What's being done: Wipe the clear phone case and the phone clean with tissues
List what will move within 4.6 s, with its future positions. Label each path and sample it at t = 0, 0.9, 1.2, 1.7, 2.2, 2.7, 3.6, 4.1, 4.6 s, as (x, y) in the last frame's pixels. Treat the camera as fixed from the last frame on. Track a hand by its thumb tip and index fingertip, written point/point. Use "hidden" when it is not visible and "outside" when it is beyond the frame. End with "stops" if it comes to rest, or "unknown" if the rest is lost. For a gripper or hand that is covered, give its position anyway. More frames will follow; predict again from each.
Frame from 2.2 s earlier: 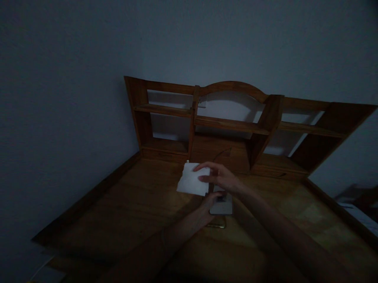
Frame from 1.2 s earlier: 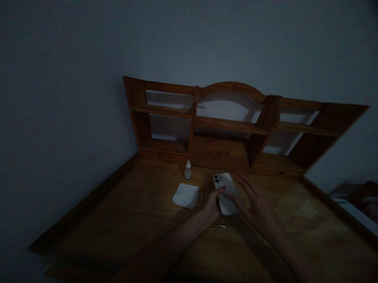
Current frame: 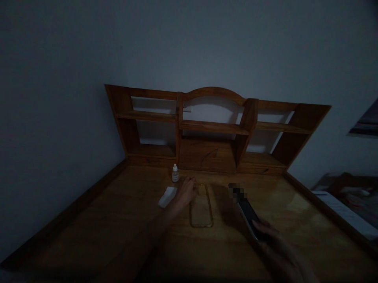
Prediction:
white-backed smartphone: hidden (231, 185) (229, 191) (229, 195) (224, 196) (224, 202) (224, 201) (220, 201) (220, 202)
clear phone case: (201, 205) (208, 203) (210, 204) (211, 198) (216, 197) (215, 198) (217, 197) (219, 198) (220, 195)
left hand: (197, 189)/(199, 184) (192, 188)/(196, 189) (192, 191)/(195, 190) (198, 185)/(198, 183) (200, 194)/(202, 183) (199, 183)/(201, 185) (198, 182)/(200, 181) (202, 183)/(207, 186) (205, 186)/(204, 181)

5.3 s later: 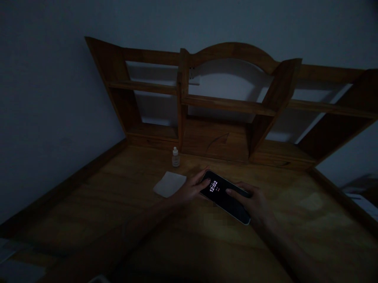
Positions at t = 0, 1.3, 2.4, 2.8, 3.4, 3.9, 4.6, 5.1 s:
white-backed smartphone: (226, 197) (217, 208) (224, 192) (223, 193) (219, 188) (219, 187) (220, 185) (222, 184)
clear phone case: (223, 200) (216, 209) (224, 194) (222, 194) (219, 189) (219, 189) (220, 186) (222, 185)
left hand: (212, 180)/(210, 168) (211, 185)/(215, 180) (212, 176)/(214, 182) (219, 190)/(215, 189) (215, 185)/(213, 184) (214, 180)/(214, 183) (217, 200)/(217, 182) (219, 202)/(213, 179)
right hand: (228, 190)/(228, 190) (222, 196)/(212, 199) (230, 184)/(219, 188) (229, 185)/(220, 190) (226, 187)/(217, 187) (224, 189)/(217, 192) (225, 189)/(218, 187) (225, 194)/(222, 180)

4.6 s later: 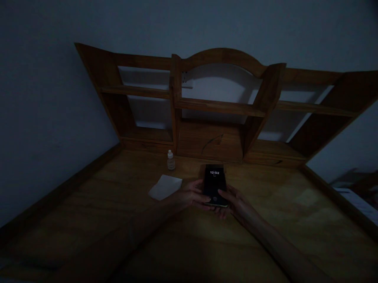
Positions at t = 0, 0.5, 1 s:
left hand: (212, 201)/(212, 183) (213, 202)/(209, 180) (207, 179)/(207, 181)
right hand: (220, 189)/(213, 188) (219, 194)/(217, 181) (220, 189)/(211, 188)

